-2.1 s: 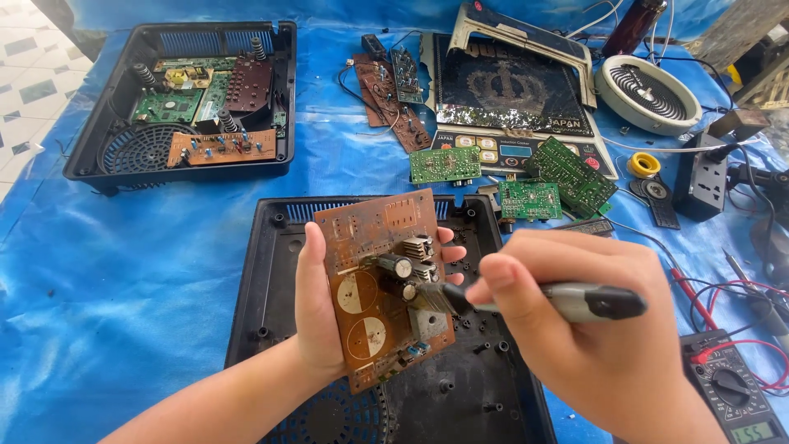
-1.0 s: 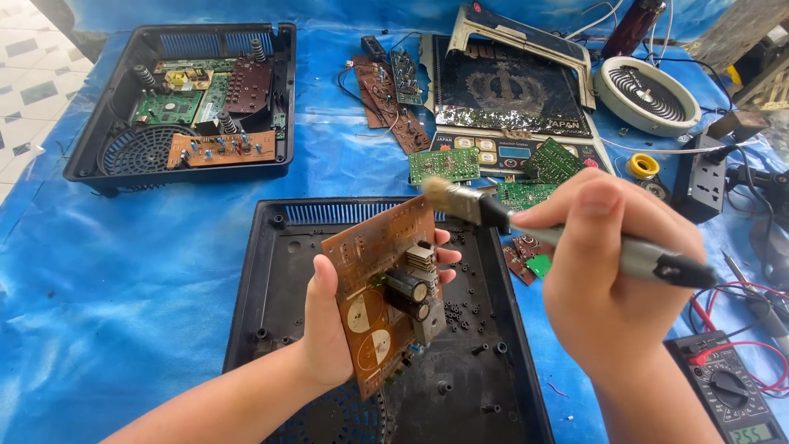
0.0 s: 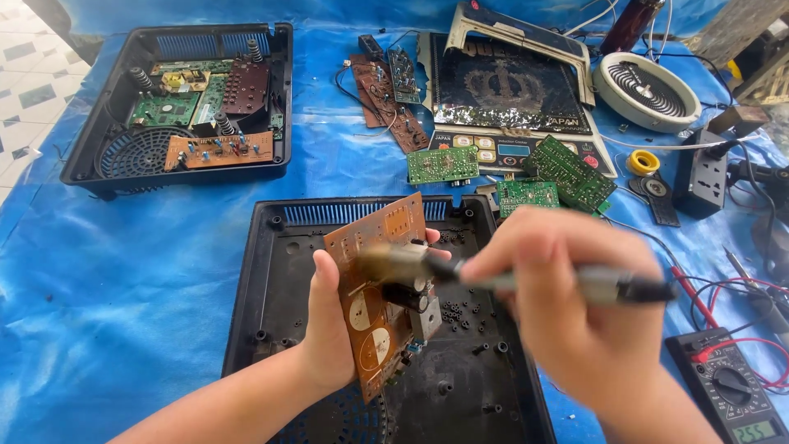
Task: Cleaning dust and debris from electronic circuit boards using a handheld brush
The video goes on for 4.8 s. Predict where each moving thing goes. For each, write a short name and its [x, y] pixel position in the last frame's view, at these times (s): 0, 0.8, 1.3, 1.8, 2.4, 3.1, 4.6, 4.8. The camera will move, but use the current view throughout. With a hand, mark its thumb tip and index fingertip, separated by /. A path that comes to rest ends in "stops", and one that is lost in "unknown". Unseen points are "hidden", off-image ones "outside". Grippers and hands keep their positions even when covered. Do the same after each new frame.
brown and green circuit board: [380, 291] [379, 291] [378, 289] [367, 286] [366, 275] [348, 230] [321, 211] [373, 244]
brush with gray and black handle: [505, 276] [494, 284] [504, 306] [464, 322] [472, 334] [488, 281] [578, 238] [581, 270]
left hand: [322, 253]/[428, 230] [328, 260]/[413, 221] [321, 258]/[418, 225] [309, 235]/[409, 225] [290, 215]/[396, 209] [250, 181]/[302, 190] [209, 163]/[352, 135] [283, 188]/[411, 180]
right hand: [531, 233]/[473, 276] [505, 256]/[468, 281] [516, 318]/[474, 304] [454, 320]/[435, 332] [449, 342]/[457, 353] [437, 287]/[435, 234] [576, 177]/[524, 206] [647, 231]/[595, 236]

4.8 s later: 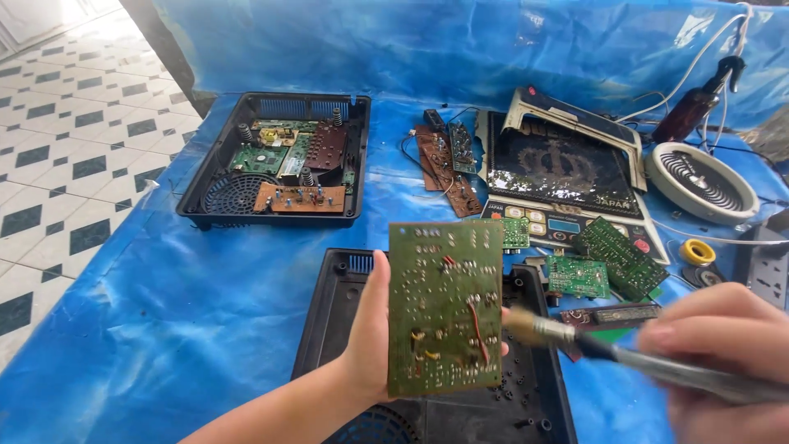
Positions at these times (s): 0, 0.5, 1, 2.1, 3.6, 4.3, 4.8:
brush with gray and black handle: [641, 361] [485, 334] [480, 382] [490, 358] [559, 366] [534, 279] [475, 317]
left hand: [380, 252]/[480, 253] [386, 257]/[481, 291] [374, 248]/[469, 260] [383, 251]/[471, 269] [381, 246]/[468, 258] [393, 258]/[485, 277] [386, 253]/[475, 280]
right hand: [705, 337]/[655, 332] [515, 412]/[500, 412] [522, 431]/[518, 443] [530, 408]/[531, 416] [566, 366]/[545, 391] [561, 354]/[531, 344] [514, 395]/[487, 383]

